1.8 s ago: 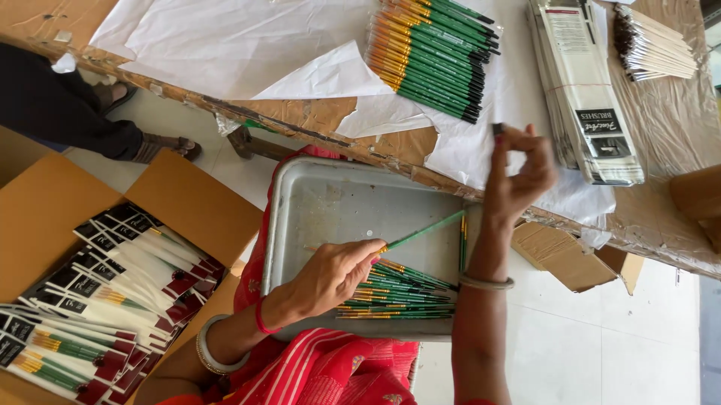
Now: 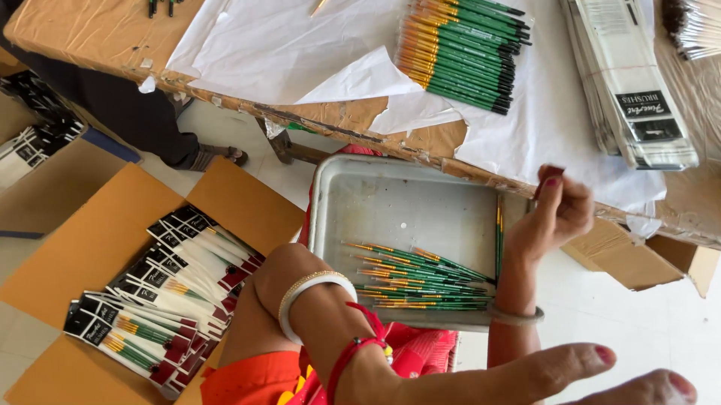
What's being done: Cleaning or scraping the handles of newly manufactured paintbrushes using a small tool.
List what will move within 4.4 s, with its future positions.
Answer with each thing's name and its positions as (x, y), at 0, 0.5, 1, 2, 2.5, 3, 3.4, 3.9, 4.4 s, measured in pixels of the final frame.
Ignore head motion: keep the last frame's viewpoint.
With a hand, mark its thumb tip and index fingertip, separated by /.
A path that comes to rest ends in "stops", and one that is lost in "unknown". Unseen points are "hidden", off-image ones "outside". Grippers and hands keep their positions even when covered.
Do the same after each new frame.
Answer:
small metal scraper blade: (552, 173) (384, 278) (379, 266) (370, 281) (370, 281) (370, 281) (370, 281) (372, 280) (376, 282)
row of green paintbrushes: (456, 70) (456, 70) (456, 70) (479, 78) (458, 111) (464, 113) (459, 109) stops
green paintbrush: hidden hidden hidden hidden hidden hidden (462, 125) (467, 126) (425, 165)
right hand: (550, 183)/(549, 187) (393, 278)/(390, 281) (381, 281)/(379, 283) (373, 278)/(374, 279) (374, 280)/(374, 281) (375, 279)/(374, 282) (374, 278)/(373, 281) (376, 277)/(375, 280) (380, 281)/(381, 282)

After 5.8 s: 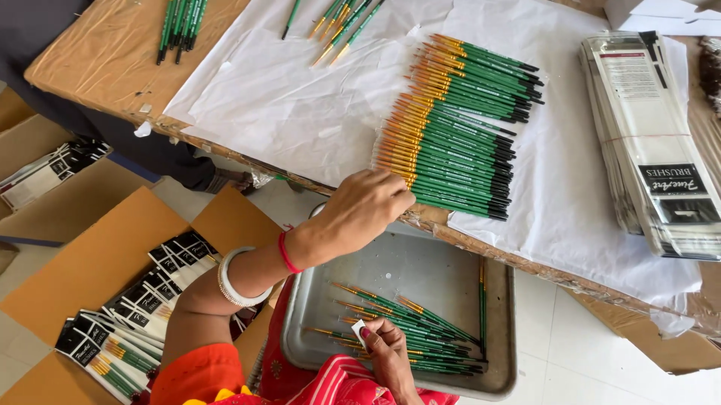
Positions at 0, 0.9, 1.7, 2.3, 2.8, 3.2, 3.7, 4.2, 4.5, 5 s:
small metal scraper blade: (360, 331) (363, 334) (362, 336) (361, 335) (362, 335) (362, 336) (365, 335) (415, 319) (489, 279) (467, 235)
green paintbrush: hidden (442, 200) (419, 220) (419, 220) (418, 221) (418, 226) (417, 227) (436, 239) (446, 245) (444, 248)
left hand: (397, 198)/(401, 198) (400, 191)/(400, 189) (380, 228)/(377, 221) (378, 229)/(378, 220) (379, 230)/(377, 221) (379, 230)/(376, 225) (381, 231)/(379, 228) (396, 243)/(399, 244) (413, 253)/(415, 250) (425, 261)/(424, 251)
right hand: (367, 331)/(366, 332) (368, 330)/(369, 333) (366, 334)/(368, 338) (366, 333)/(365, 336) (367, 334)/(368, 335) (367, 334)/(369, 336) (370, 334)/(371, 335) (414, 325)/(414, 324) (492, 285)/(492, 285) (476, 240)/(475, 242)

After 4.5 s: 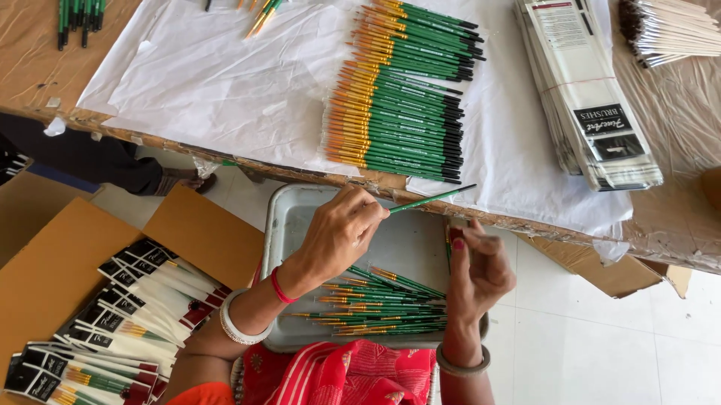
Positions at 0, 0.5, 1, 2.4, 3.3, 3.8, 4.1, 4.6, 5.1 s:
small metal scraper blade: (455, 233) (431, 193) (417, 207) (415, 209) (415, 209) (416, 207) (413, 207) (419, 208) (423, 206)
left hand: (380, 217)/(382, 214) (392, 223)/(391, 213) (398, 230)/(392, 227) (395, 234)/(391, 228) (394, 234)/(386, 231) stops
right hand: (459, 238)/(458, 238) (439, 196)/(440, 199) (426, 213)/(425, 208) (422, 211)/(423, 206) (420, 211)/(421, 205) (420, 208)/(422, 206) (418, 208)/(419, 205) (422, 209)/(425, 210) (431, 207)/(433, 205)

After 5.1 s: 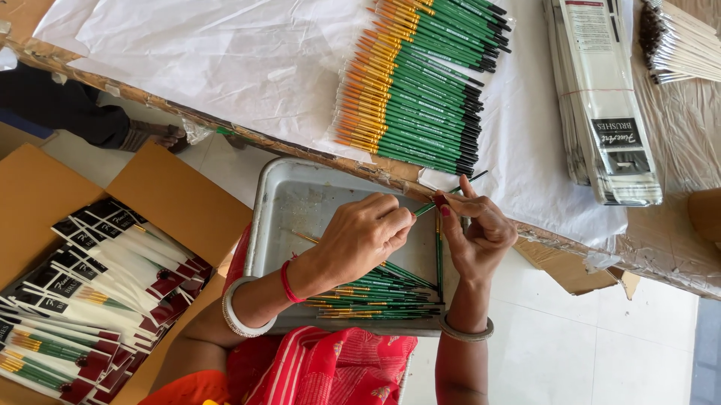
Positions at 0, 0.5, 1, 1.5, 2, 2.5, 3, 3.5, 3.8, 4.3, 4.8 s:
small metal scraper blade: (439, 201) (434, 201) (435, 200) (442, 199) (433, 200) (436, 198) (440, 192) (384, 296) outside (406, 234) (438, 225)
green paintbrush: (425, 208) (424, 208) (425, 209) (419, 213) (421, 212) (422, 214) (417, 219) (411, 223) (409, 220) (402, 181) (430, 243)
left hand: (407, 228)/(400, 225) (407, 227)/(399, 226) (406, 230)/(401, 227) (399, 232)/(390, 231) (402, 234)/(391, 234) (400, 237)/(399, 230) (401, 239)/(391, 241) (382, 233)/(378, 226) (368, 234)/(365, 226) (359, 218)/(360, 208) (388, 266)/(382, 261)
right hand: (448, 204)/(450, 202) (439, 206)/(442, 201) (441, 204)/(444, 197) (449, 206)/(449, 198) (441, 205)/(442, 200) (441, 203)/(442, 199) (449, 199)/(451, 196) (332, 386)/(320, 377) outside (420, 234)/(416, 231) (451, 222)/(450, 220)

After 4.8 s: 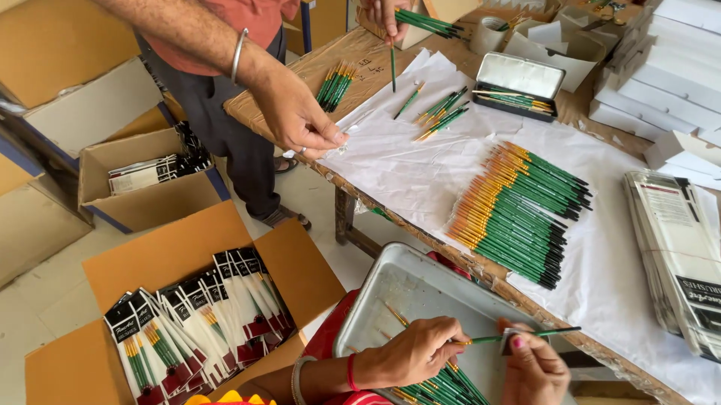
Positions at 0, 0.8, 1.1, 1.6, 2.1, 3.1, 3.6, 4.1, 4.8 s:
small metal scraper blade: (509, 341) (523, 358) (488, 306) (478, 307) (480, 306) (505, 315) (490, 293) (610, 304) (606, 283)
green paintbrush: (501, 337) (484, 308) (479, 307) (475, 308) (476, 308) (478, 306) (474, 324) (475, 312) (485, 330)
left hand: (461, 348)/(457, 341) (449, 314)/(458, 305) (460, 314)/(463, 303) (457, 313)/(459, 302) (458, 315)/(458, 303) (454, 312)/(454, 301) (462, 321)/(463, 314) (442, 312)/(444, 307) (443, 320)/(450, 320)
right hand: (522, 343)/(522, 339) (536, 367)/(538, 364) (497, 311)/(498, 313) (480, 309)/(484, 312) (481, 309)/(486, 313) (503, 316)/(505, 321) (511, 301)/(509, 301) (617, 301)/(617, 306) (604, 293)/(604, 291)

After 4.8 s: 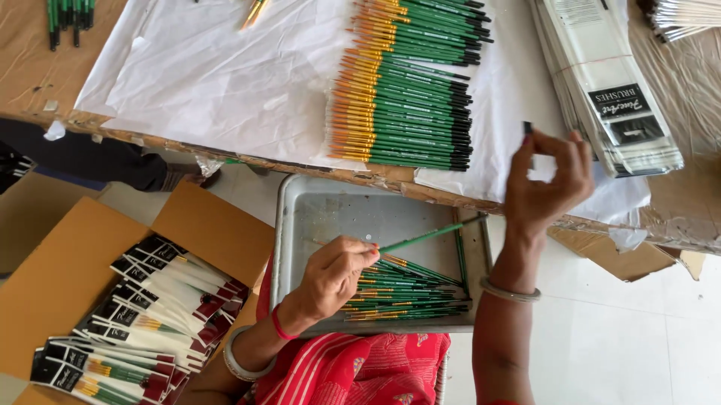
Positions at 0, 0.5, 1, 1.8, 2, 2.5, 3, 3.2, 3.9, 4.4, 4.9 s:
small metal scraper blade: (527, 130) (541, 159) (543, 155) (540, 153) (540, 155) (533, 161) (532, 164) (532, 162) (532, 162) (529, 161) (418, 207)
green paintbrush: (417, 239) (385, 204) (360, 168) (315, 87) (346, 172) (433, 257) (433, 257) hidden hidden hidden hidden
green paintbrush: hidden hidden hidden hidden hidden (404, 166) (406, 170) (406, 173) (404, 212) (403, 210) (399, 221)
left hand: (367, 254)/(373, 254) (347, 230)/(345, 222) (318, 198)/(317, 186) (278, 129)/(279, 119) (316, 170)/(317, 165) (369, 174)/(370, 161) (360, 170)/(356, 172) (368, 168)/(371, 161) (384, 230)/(386, 213) (377, 226)/(376, 216) (385, 236)/(386, 224)
right hand: (527, 142)/(527, 141) (547, 155)/(550, 153) (549, 157)/(549, 157) (544, 160)/(545, 152) (543, 157)/(546, 155) (539, 160)/(539, 163) (538, 163)/(540, 161) (538, 162)/(539, 160) (539, 163)/(538, 162) (536, 161)/(537, 163) (426, 213)/(427, 203)

